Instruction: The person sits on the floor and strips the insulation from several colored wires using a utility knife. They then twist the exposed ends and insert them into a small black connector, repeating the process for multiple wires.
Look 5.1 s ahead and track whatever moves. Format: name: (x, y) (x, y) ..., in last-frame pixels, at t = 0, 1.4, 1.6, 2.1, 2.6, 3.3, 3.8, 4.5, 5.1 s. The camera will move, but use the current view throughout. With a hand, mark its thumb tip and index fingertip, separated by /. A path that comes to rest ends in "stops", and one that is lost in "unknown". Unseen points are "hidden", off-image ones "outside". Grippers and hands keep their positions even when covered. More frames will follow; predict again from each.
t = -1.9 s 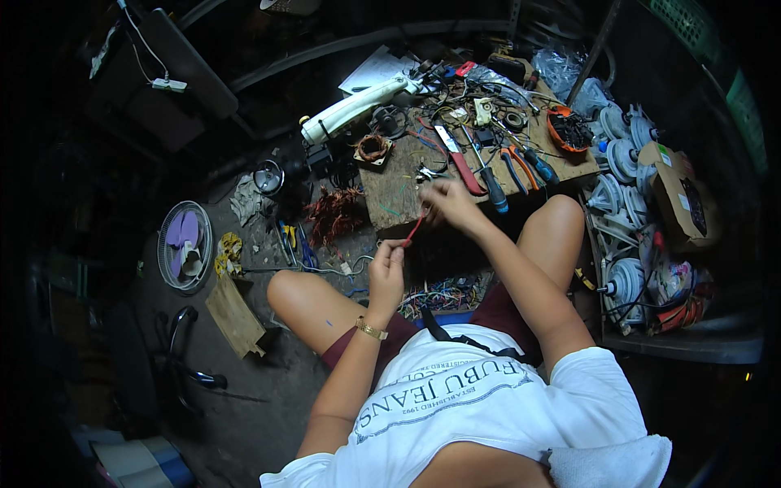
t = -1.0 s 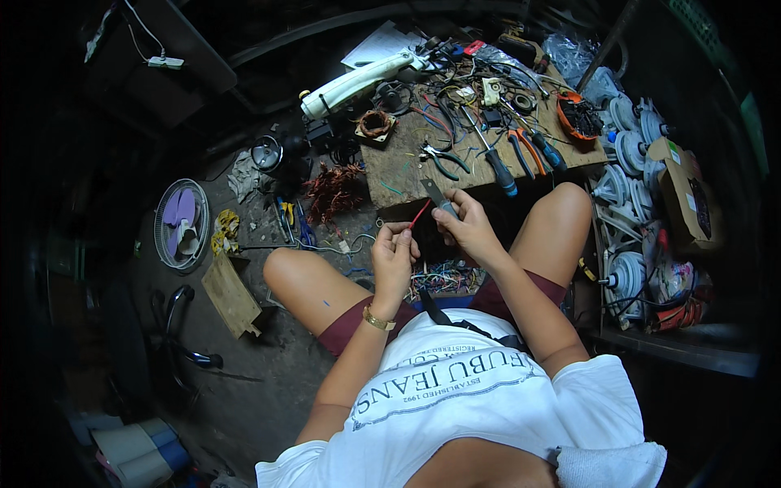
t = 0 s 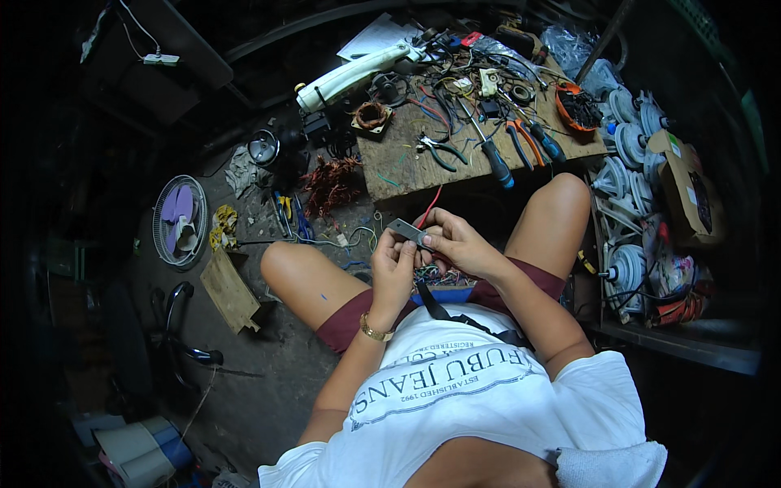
red-handled utility knife: (430, 243) (436, 244) (437, 241) (434, 239) (476, 211) (442, 258) (445, 257) (453, 245) (505, 208)
short red wire: (426, 215) (431, 227) (429, 230) (427, 230) (415, 237) (434, 236) (438, 239) (430, 248) (415, 263)
left hand: (414, 239)/(416, 236) (415, 255)/(420, 250) (414, 259)/(417, 258) (414, 258)/(418, 259) (410, 259)/(418, 263) (421, 256)/(430, 253) (422, 261)/(428, 259) (416, 272)/(419, 279) (400, 281)/(405, 290)
right hand: (424, 237)/(419, 230) (433, 235)/(429, 230) (435, 233)/(430, 227) (430, 235)/(425, 230) (475, 194)/(467, 193) (434, 253)/(428, 245) (438, 248)/(435, 243) (445, 234)/(439, 232) (490, 181)/(480, 180)

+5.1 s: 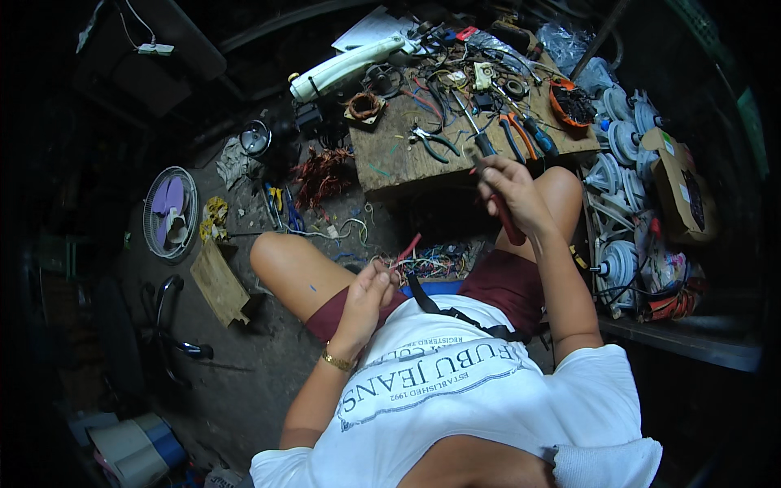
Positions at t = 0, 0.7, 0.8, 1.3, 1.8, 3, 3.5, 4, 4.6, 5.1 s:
red-handled utility knife: (497, 196) (453, 216) (451, 212) (449, 233) (461, 208) (435, 243) (444, 224) (458, 224) (438, 232) (446, 235)
short red wire: (405, 251) (424, 232) (405, 219) (394, 218) (420, 217) (430, 217) (427, 226) (410, 232) (422, 236) (425, 239)
left hand: (390, 270)/(396, 278) (414, 251)/(417, 252) (411, 242)/(415, 239) (384, 217)/(381, 200) (407, 234)/(408, 236) (415, 245)/(415, 245) (410, 253)/(409, 258) (399, 260)/(401, 261) (415, 240)/(419, 240) (416, 253)/(417, 251)
right hand: (482, 169)/(471, 168) (432, 215)/(435, 215) (432, 208)/(432, 207) (429, 226)/(429, 226) (437, 205)/(442, 209) (427, 234)/(423, 231) (437, 216)/(431, 213) (452, 207)/(438, 199) (432, 223)/(423, 218) (441, 221)/(435, 221)

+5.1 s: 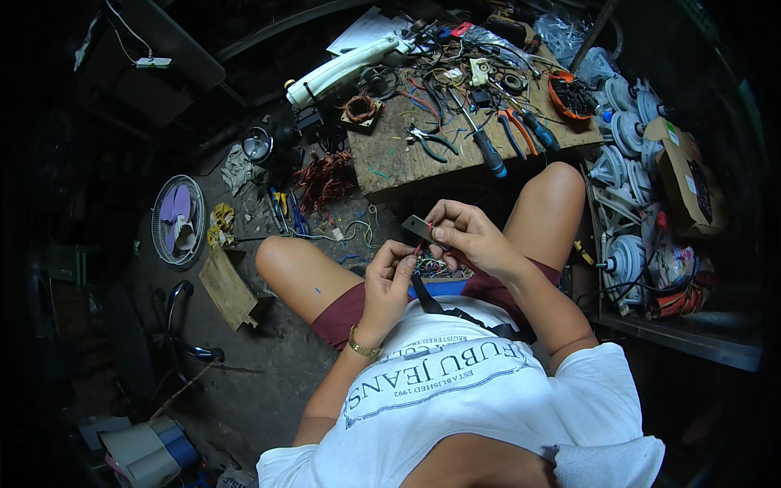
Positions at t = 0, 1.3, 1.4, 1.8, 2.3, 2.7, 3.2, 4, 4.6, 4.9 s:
red-handled utility knife: (442, 239) (456, 245) (454, 250) (441, 247) (453, 237) (450, 248) hidden hidden (428, 223) (429, 224)
short red wire: (421, 243) (421, 241) (418, 231) (432, 210) (410, 224) (408, 227) (407, 237) (393, 214) (390, 226) (397, 225)
left hand: (413, 257)/(414, 255) (412, 241)/(414, 237) (415, 238)/(415, 232) (415, 238)/(411, 229) (386, 220)/(390, 223) (380, 210)/(380, 215) (299, 188)/(304, 191) (360, 201)/(365, 201) (380, 207)/(402, 209) (396, 228)/(402, 235)
right hand: (435, 225)/(431, 225) (432, 230)/(432, 237) (429, 230)/(429, 237) (419, 227)/(419, 234) (428, 220)/(426, 227) (410, 221)/(415, 233) (417, 262)/(428, 260) (383, 214)/(389, 213) (411, 239)/(407, 226) (414, 236)/(409, 224)

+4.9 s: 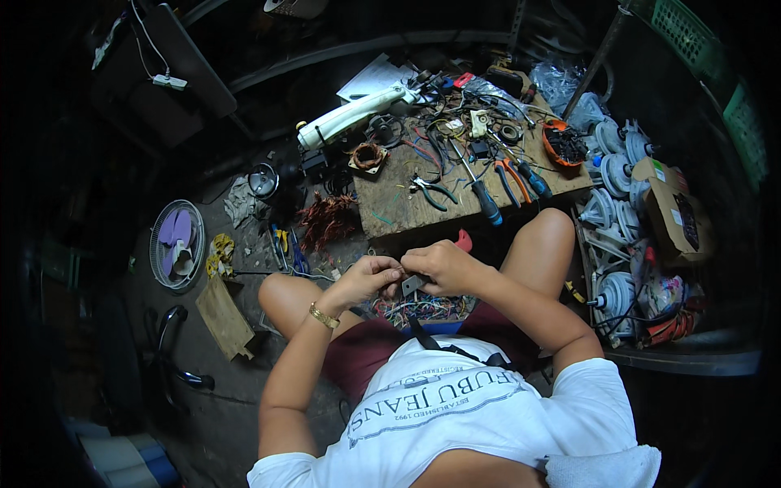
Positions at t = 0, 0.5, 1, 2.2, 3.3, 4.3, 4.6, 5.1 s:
red-handled utility knife: (432, 268) (438, 256) hidden hidden (521, 147) stops
short red wire: (402, 268) (402, 251) (400, 248) hidden hidden hidden hidden hidden
teal-handled cutting pliers: (431, 190) (431, 190) (431, 190) (431, 190) (431, 190) (447, 188) (496, 175) (446, 245)
left hand: (400, 272)/(405, 278) (397, 255)/(400, 263) (390, 257)/(394, 251) (350, 173)/(345, 160) (438, 74)/(440, 72) (447, 91)/(454, 91) (437, 90)/(443, 93) (427, 232)/(426, 231)
right hand: (417, 279)/(413, 268) (415, 257)/(410, 245) (407, 248)/(408, 248) (476, 113)/(469, 107) (481, 133)/(487, 108) (453, 194)/(448, 189) (484, 192)/(474, 176) (442, 265)/(433, 247)

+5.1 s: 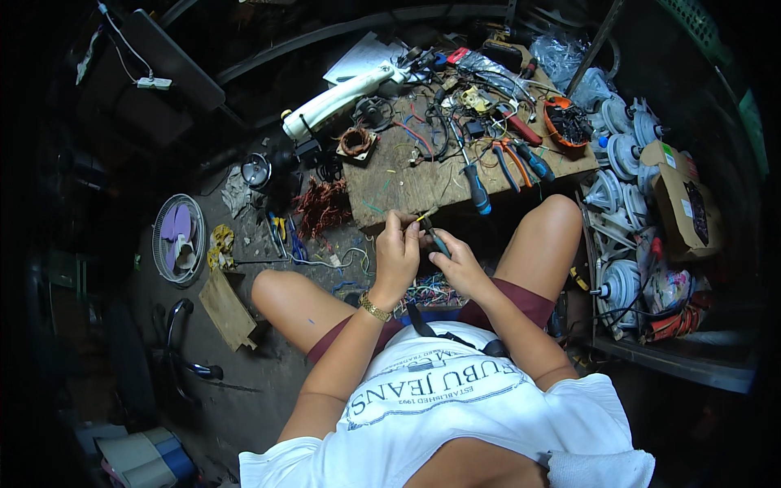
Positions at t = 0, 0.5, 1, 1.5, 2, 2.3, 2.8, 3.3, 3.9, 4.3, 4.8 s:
teal-handled cutting pliers: (436, 238) (441, 257) (432, 258) (432, 260) (414, 275) (417, 272) (428, 266) (430, 187) (437, 175) stops
short yellow wire: (419, 220) (425, 249) (416, 248) (410, 243) (377, 247) (381, 248) (392, 249) (395, 229) (407, 238) (394, 237) (368, 241)
left hand: (415, 224)/(414, 223) (422, 250)/(418, 249) (412, 248)/(418, 258) (409, 242)/(413, 250) (339, 229)/(353, 231) (346, 232)/(362, 233) (359, 228)/(377, 231) (392, 230)/(392, 224) (400, 246)/(403, 244) (393, 254)/(392, 249) (367, 258)/(371, 257)
right hand: (434, 257)/(424, 237) (434, 261)/(433, 270) (425, 262)/(418, 264) (426, 264)/(425, 272) (412, 285)/(402, 276) (412, 279)/(404, 274) (421, 267)/(422, 277) (431, 192)/(441, 181) (420, 223)/(424, 224) (396, 215)/(400, 214) (493, 102)/(493, 102)

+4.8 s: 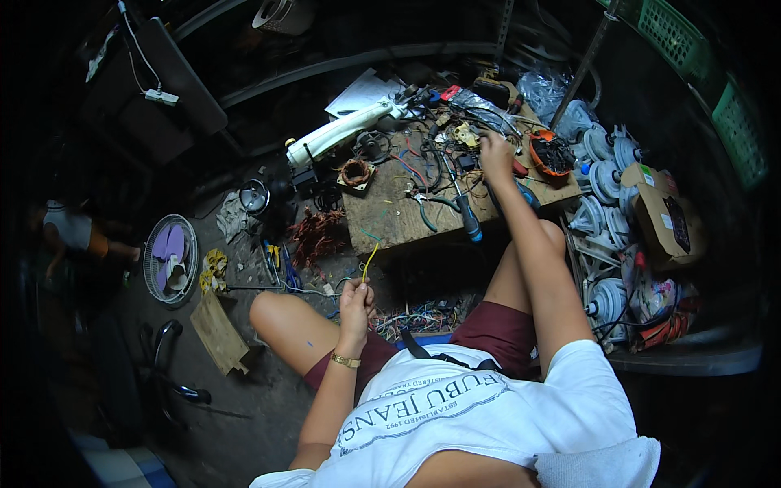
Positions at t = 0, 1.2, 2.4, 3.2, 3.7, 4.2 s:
red-handled utility knife: (508, 160) (413, 236) (410, 282) (417, 279) (423, 280) (429, 278)
short yellow wire: (366, 266) (392, 259) (414, 255) (416, 261) (414, 276) (412, 288)
left hand: (365, 282)/(369, 282) (390, 272)/(387, 269) (397, 282)/(399, 281) (400, 291)/(401, 285) (399, 306)/(401, 299) (399, 315)/(403, 307)
right hand: (482, 137)/(482, 136) (392, 239)/(400, 242) (403, 280)/(402, 270) (413, 277)/(412, 269) (416, 275)/(416, 268) (424, 273)/(420, 271)

